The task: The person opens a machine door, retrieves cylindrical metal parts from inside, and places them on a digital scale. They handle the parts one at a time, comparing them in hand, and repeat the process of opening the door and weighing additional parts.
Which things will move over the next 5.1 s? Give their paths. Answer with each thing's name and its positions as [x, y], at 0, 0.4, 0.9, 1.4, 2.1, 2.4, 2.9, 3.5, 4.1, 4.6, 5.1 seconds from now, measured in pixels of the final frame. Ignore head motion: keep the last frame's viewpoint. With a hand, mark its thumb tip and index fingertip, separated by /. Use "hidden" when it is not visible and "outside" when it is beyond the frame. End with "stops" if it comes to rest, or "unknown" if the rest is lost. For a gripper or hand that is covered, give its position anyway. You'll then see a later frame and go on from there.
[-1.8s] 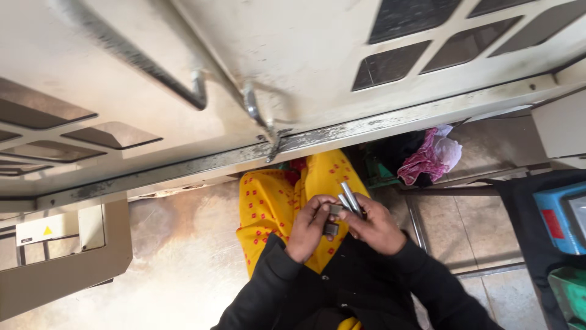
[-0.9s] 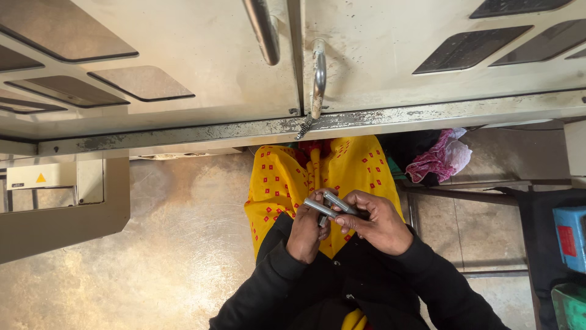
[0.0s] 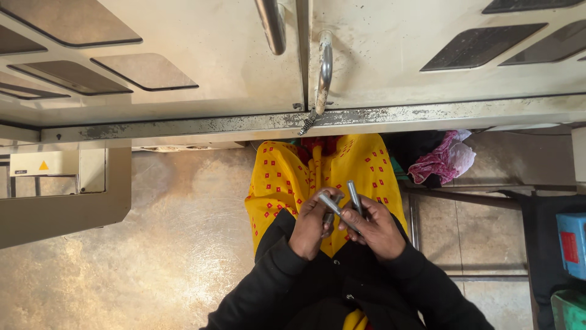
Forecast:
machined steel pin: [331, 205] [329, 205] [326, 213] [331, 218] [321, 208] [321, 210] [320, 216] [316, 219] [330, 241] [332, 204] [326, 206]
machined steel pin: [355, 199] [358, 198] [356, 211] [349, 214] [344, 200] [343, 199] [352, 201] [342, 212] [340, 234] [349, 207] [347, 211]
slotted metal gauge plate: [329, 219] [327, 219] [329, 223] [334, 211] [320, 223] [321, 224] [324, 224] [321, 225] [314, 215] [312, 226] [311, 231]
left hand: [326, 196]/[340, 196] [323, 197]/[337, 198] [325, 197]/[341, 203] [331, 198]/[343, 205] [315, 195]/[327, 199] [319, 197]/[332, 204] [321, 200]/[334, 206] [316, 201]/[330, 208] [308, 193]/[315, 208] [324, 212]/[325, 200] [324, 218]/[321, 203]
right hand: [345, 214]/[342, 215] [346, 213]/[342, 212] [341, 223]/[341, 215] [330, 235]/[336, 222] [339, 219]/[334, 206] [338, 218]/[337, 210] [333, 220]/[343, 215] [332, 226]/[328, 222] [322, 233]/[335, 227] [337, 228]/[335, 209] [338, 231]/[331, 215]

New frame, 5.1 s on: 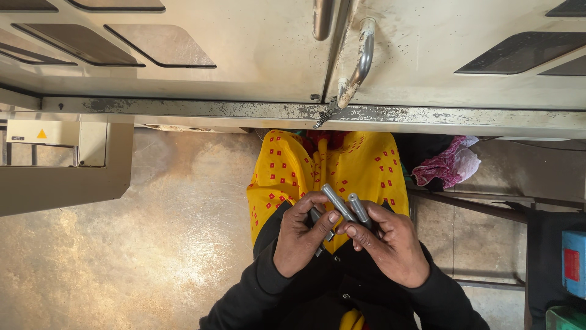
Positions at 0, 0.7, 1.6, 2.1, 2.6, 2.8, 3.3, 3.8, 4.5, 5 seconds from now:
machined steel pin: [339, 204] [332, 206] [316, 194] [345, 203] [352, 201] [355, 211] [358, 216] [348, 198] [325, 195] [335, 210]
machined steel pin: [360, 211] [355, 209] [335, 232] [363, 220] [573, 291] outside [500, 289] [400, 228] [346, 216] [374, 217]
slotted metal gauge plate: [321, 228] [321, 228] [324, 216] [370, 230] [559, 271] outside outside hidden hidden hidden
left hand: [336, 216]/[334, 201] [334, 215]/[337, 209] [312, 195]/[324, 199] [343, 208]/[351, 203] [346, 191]/[353, 193] [349, 194]/[358, 200] [366, 219]/[369, 198] [344, 197]/[361, 194] [322, 208]/[346, 206] [326, 215]/[356, 204]
right hand: [349, 230]/[342, 214] [349, 223]/[339, 210] [326, 237]/[335, 213] [357, 229]/[360, 221] [558, 291]/[565, 288] outside outside [415, 252]/[416, 228] [357, 237]/[355, 213] [382, 223]/[371, 198]

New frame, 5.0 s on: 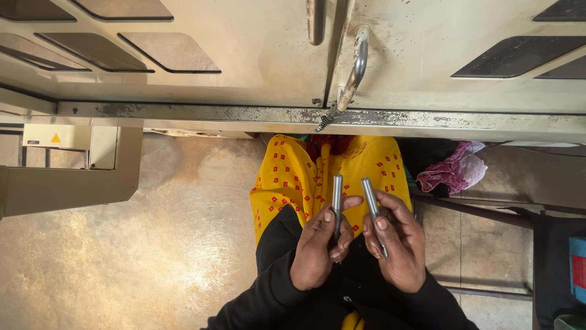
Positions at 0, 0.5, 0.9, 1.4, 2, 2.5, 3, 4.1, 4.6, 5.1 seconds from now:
machined steel pin: [336, 206] [324, 204] [310, 193] [317, 204] [314, 201] [316, 195] [309, 195] [310, 180] [295, 194] [291, 192]
machined steel pin: [374, 213] [402, 211] [362, 221] [345, 220] [337, 217] [379, 192] [351, 176] [343, 152] [299, 190] [300, 185]
left hand: [327, 211]/[357, 201] [311, 202]/[340, 206] [304, 201]/[331, 204] [303, 202]/[342, 205] [304, 206]/[339, 212] [311, 202]/[329, 195] [294, 189]/[326, 204] [305, 190]/[314, 181] [288, 179]/[310, 173] [285, 181]/[303, 166]
right hand: [382, 218]/[371, 194] [401, 217]/[406, 204] [376, 229]/[371, 218] [360, 241]/[355, 217] [350, 237]/[346, 218] [379, 191]/[365, 185] [344, 192]/[334, 187] [338, 171]/[328, 156] [304, 201]/[291, 192] [313, 203]/[314, 193]

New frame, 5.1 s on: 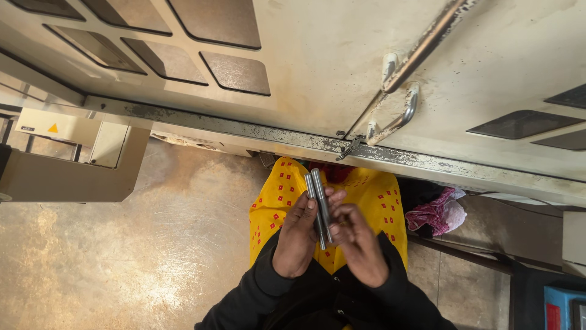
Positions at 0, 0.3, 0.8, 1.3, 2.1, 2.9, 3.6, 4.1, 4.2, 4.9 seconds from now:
machined steel pin: [315, 211] [347, 225] [333, 202] [392, 246] outside hidden hidden hidden hidden hidden
machined steel pin: [322, 206] [358, 232] [342, 201] [397, 244] outside hidden hidden hidden hidden hidden
left hand: [311, 200]/[329, 189] [316, 210]/[330, 191] [328, 197]/[345, 189] [342, 206]/[347, 184] [328, 161]/[331, 151] [333, 161]/[338, 154] [356, 162]/[353, 161] [359, 160]/[355, 160] [364, 163]/[361, 161] [360, 180]/[362, 169]
right hand: [332, 225]/[332, 216] [342, 226]/[335, 224] [342, 225]/[326, 229] [412, 271]/[406, 263] outside outside outside outside outside outside

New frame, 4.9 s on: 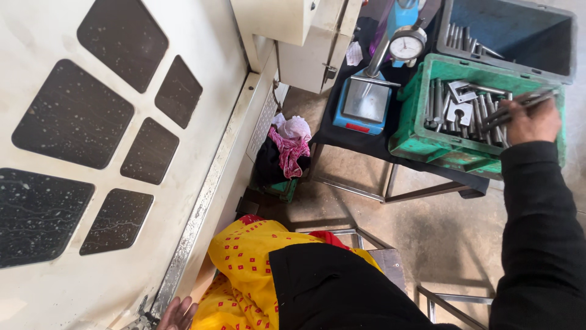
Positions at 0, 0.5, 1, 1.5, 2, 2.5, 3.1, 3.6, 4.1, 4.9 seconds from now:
steel rod blank: [520, 104] [516, 102] [463, 106] [290, 284] [236, 318] outside outside outside outside outside
steel rod blank: [517, 113] [518, 111] [474, 115] [293, 287] [240, 310] [234, 285] outside outside outside outside
left hand: [179, 303]/[183, 277] [176, 304]/[181, 280] [204, 301]/[210, 280] [259, 277]/[277, 264] [230, 306]/[237, 293] outside outside outside outside outside
right hand: [521, 104]/[529, 99] [511, 102]/[522, 102] [457, 114]/[458, 109] [294, 268]/[280, 267] [259, 308]/[249, 296] [221, 296]/[226, 302] outside outside outside outside

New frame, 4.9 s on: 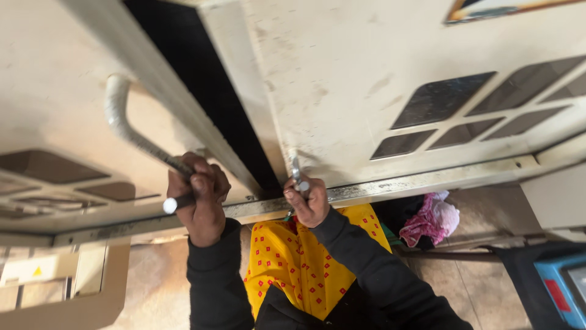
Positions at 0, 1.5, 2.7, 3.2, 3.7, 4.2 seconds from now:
steel rod blank: [181, 202] outside [96, 94] [165, 150] [314, 252] [395, 292]
steel rod blank: [303, 187] [311, 182] [330, 207] [314, 184] [370, 245] [439, 297]
machined steel pin: hidden hidden hidden [185, 150] [337, 234] [417, 277]
cream sliding machine door with windows: [82, 142] outside outside outside outside hidden
left hand: [197, 176]/[205, 171] outside [110, 84]/[112, 90] [174, 138]/[178, 136] [325, 234]/[333, 226] [394, 260]/[402, 259]
right hand: [286, 190]/[288, 195] [292, 186]/[292, 188] [309, 203]/[308, 204] [295, 185]/[293, 185] [365, 249]/[369, 221] [433, 296]/[442, 277]

